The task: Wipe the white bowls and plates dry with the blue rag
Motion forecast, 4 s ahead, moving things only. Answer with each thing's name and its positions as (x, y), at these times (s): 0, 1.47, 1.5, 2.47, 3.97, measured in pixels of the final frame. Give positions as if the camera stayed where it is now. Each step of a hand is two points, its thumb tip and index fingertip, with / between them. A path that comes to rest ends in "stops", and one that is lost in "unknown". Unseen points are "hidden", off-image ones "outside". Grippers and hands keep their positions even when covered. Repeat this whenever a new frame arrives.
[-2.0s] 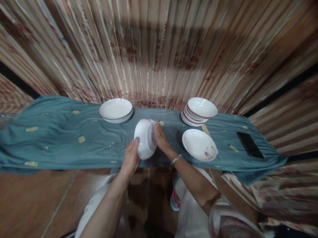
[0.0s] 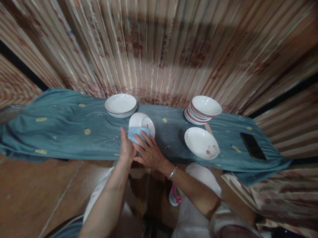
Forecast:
blue rag: (136, 134) (153, 110) (152, 110) (140, 119) (152, 135)
left hand: (121, 124)/(139, 126) (140, 129)/(147, 131) (140, 129)/(147, 131) unknown
right hand: (132, 161)/(131, 144) (154, 122)/(150, 113) (154, 122)/(150, 113) (141, 138)/(137, 126) (147, 151)/(151, 135)

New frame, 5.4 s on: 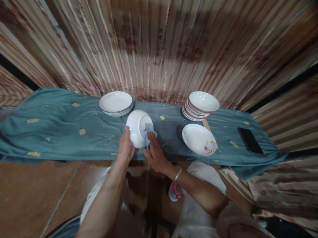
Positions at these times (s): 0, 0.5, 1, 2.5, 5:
blue rag: (150, 135) (139, 131) (142, 116) (146, 127) (175, 121)
white floral plate: (140, 128) (143, 126) (144, 133) (134, 131) (158, 134)
left hand: (127, 125)/(136, 124) (131, 126)/(138, 131) (138, 128)/(142, 133) (119, 126)/(125, 121) (142, 130)/(136, 123)
right hand: (143, 152)/(148, 134) (135, 156)/(136, 134) (139, 134)/(136, 120) (148, 131)/(146, 125) (174, 125)/(172, 122)

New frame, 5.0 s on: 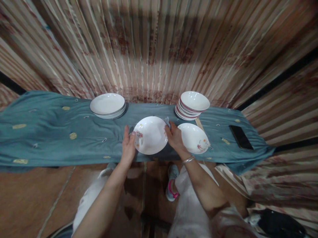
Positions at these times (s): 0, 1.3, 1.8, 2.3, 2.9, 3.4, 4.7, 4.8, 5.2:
blue rag: (167, 122) (135, 139) (153, 128) (136, 131) (172, 140) (204, 155) (208, 155) (208, 155) (214, 156)
white floral plate: (151, 135) (145, 132) (143, 135) (148, 134) (150, 130) (183, 137) (193, 137) stops
left hand: (134, 131)/(128, 125) (138, 137)/(133, 129) (135, 136)/(131, 128) (139, 137)/(135, 130) (139, 131)/(137, 127) (170, 134)/(168, 131) (178, 134)/(176, 127) (178, 133)/(176, 127) (176, 133)/(171, 126)
right hand: (166, 126)/(164, 123) (137, 146)/(132, 144) (156, 133)/(152, 133) (139, 140)/(133, 135) (177, 136)/(175, 141) (199, 139)/(195, 139) (205, 142)/(203, 136) (204, 142)/(202, 137) (208, 141)/(208, 140)

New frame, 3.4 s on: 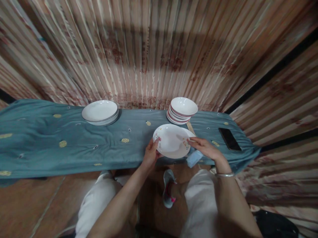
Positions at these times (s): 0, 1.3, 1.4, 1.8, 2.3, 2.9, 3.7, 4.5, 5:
blue rag: (194, 158) (199, 158) (199, 158) (205, 159) (162, 152) (118, 125) (134, 138) (149, 136) (129, 137)
white floral plate: (173, 141) (185, 141) (184, 141) stops
white plate with thin dark rim: (100, 110) (100, 110) (100, 110) (100, 110) (100, 110) (100, 112) (110, 122) (136, 139) (137, 136)
left hand: (160, 139)/(160, 136) (170, 138)/(169, 132) (170, 137)/(168, 131) (168, 138)/(163, 131) (142, 136)/(140, 130) (111, 131)/(105, 127) (100, 130)/(105, 130) (126, 136)/(127, 131) (126, 136)/(126, 131)
right hand: (188, 143)/(186, 143) (196, 145)/(195, 139) (195, 145)/(193, 140) (199, 144)/(199, 144) (160, 141)/(157, 138) (112, 116)/(117, 119) (129, 124)/(134, 129) (148, 139)/(146, 139) (128, 139)/(125, 136)

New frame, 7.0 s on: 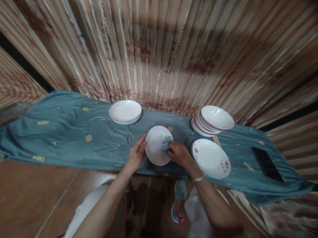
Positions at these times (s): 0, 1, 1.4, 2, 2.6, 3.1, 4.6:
blue rag: (167, 145) (151, 154) (167, 149) (160, 128) (149, 153) (165, 149) (160, 153)
right hand: (169, 150)/(168, 151) (152, 161)/(150, 159) (170, 153)/(169, 154) (159, 136)/(155, 131) (148, 157)/(149, 157) (168, 154)/(167, 155) (166, 159)/(163, 159)

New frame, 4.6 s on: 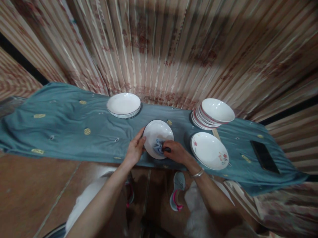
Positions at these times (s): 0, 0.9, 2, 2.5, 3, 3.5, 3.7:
blue rag: (159, 146) (153, 120) (160, 158) (166, 140) (154, 132) (155, 149) (160, 151)
right hand: (165, 152)/(162, 152) (156, 126)/(153, 119) (161, 156)/(159, 156) (168, 138)/(167, 140) (157, 139)/(151, 131) (157, 154)/(154, 152) (162, 153)/(160, 153)

